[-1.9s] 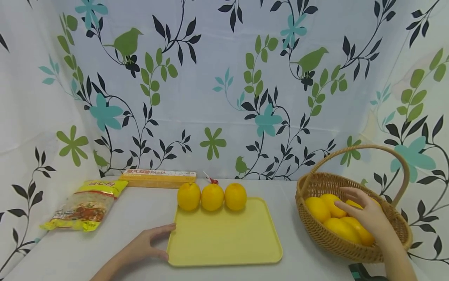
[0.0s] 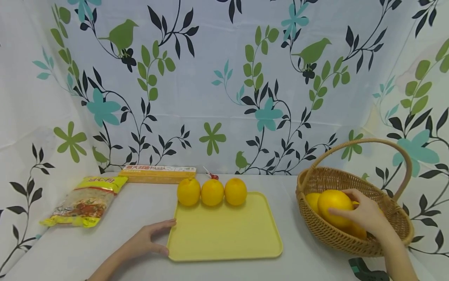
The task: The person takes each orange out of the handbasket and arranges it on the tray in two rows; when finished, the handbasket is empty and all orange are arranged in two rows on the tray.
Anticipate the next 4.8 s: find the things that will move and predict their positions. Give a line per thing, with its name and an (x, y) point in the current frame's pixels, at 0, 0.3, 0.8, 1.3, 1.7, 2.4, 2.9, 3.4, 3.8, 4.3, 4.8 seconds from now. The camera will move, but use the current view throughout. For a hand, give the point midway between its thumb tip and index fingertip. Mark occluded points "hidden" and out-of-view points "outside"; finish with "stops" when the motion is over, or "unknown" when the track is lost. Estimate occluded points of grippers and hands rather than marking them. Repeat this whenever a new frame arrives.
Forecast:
orange: (335, 208) (334, 204) (331, 201) (328, 200) (326, 201) (311, 202) (298, 203) (273, 204) (264, 204) (260, 201) (260, 196)
right hand: (330, 200) (332, 195) (329, 192) (326, 190) (323, 190) (310, 193) (296, 196) (271, 199) (260, 198) (256, 195) (259, 191)

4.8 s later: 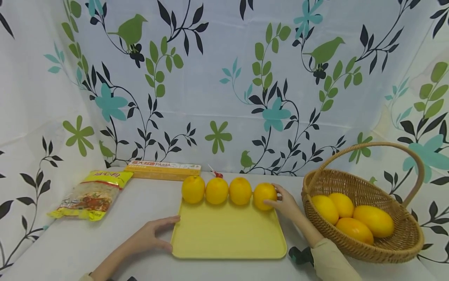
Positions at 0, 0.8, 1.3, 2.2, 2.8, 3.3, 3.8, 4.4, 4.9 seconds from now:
orange: (324, 209) (324, 209) (324, 209) (324, 209) (324, 209) (324, 209) (324, 209) (328, 209) (328, 196)
right hand: (264, 191) (264, 188) (265, 190) (299, 184) (334, 174) (316, 180) (317, 199) (315, 201) (318, 190)

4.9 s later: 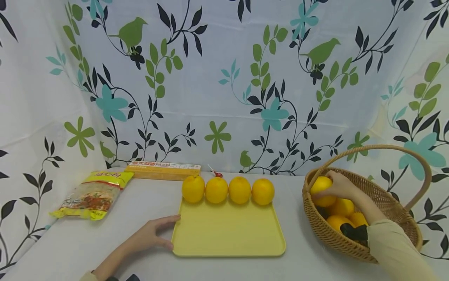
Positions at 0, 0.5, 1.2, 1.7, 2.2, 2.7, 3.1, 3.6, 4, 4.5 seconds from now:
orange: (323, 191) (330, 181) (341, 181) (317, 184) (273, 193) (231, 206) (209, 216) (195, 223) (189, 233) (188, 236)
right hand: (315, 188) (324, 174) (334, 171) (313, 174) (270, 186) (227, 199) (206, 207) (192, 213) (186, 224) (184, 228)

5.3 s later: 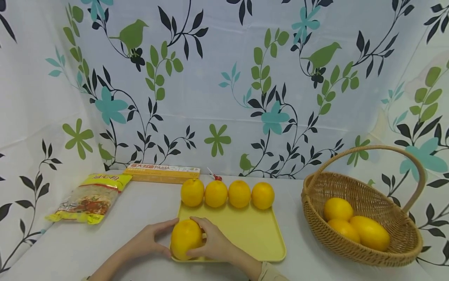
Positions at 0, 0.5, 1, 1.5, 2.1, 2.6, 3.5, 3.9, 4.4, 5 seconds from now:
right hand: (184, 232) (184, 233) (184, 234) (183, 234) (188, 223) (215, 215) (281, 192) (300, 193) (315, 200) (327, 205)

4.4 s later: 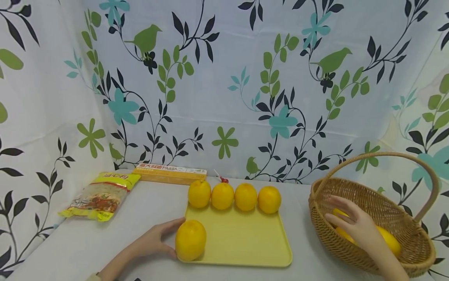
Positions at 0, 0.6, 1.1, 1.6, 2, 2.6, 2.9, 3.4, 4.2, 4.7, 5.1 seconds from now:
orange: (346, 235) (346, 235) (346, 235) (346, 235) (348, 235) (352, 236) (352, 235) (356, 222) (368, 206) (366, 206) (356, 210)
right hand: (324, 204) (336, 210) (340, 224) (347, 229) unknown

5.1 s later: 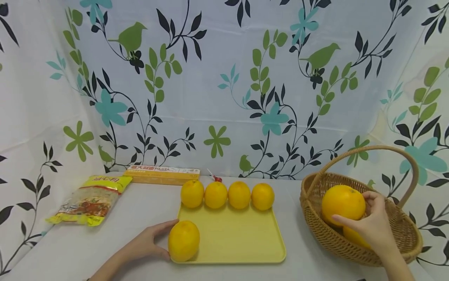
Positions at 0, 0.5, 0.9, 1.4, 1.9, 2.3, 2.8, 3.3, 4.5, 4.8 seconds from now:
orange: (343, 206) (326, 213) (315, 215) (278, 207) (245, 210) (228, 232) (222, 242) (220, 241) (214, 241) (214, 241)
right hand: (343, 204) (326, 211) (312, 214) (277, 206) (244, 210) (227, 226) (221, 236) (220, 237) (214, 234) (215, 233)

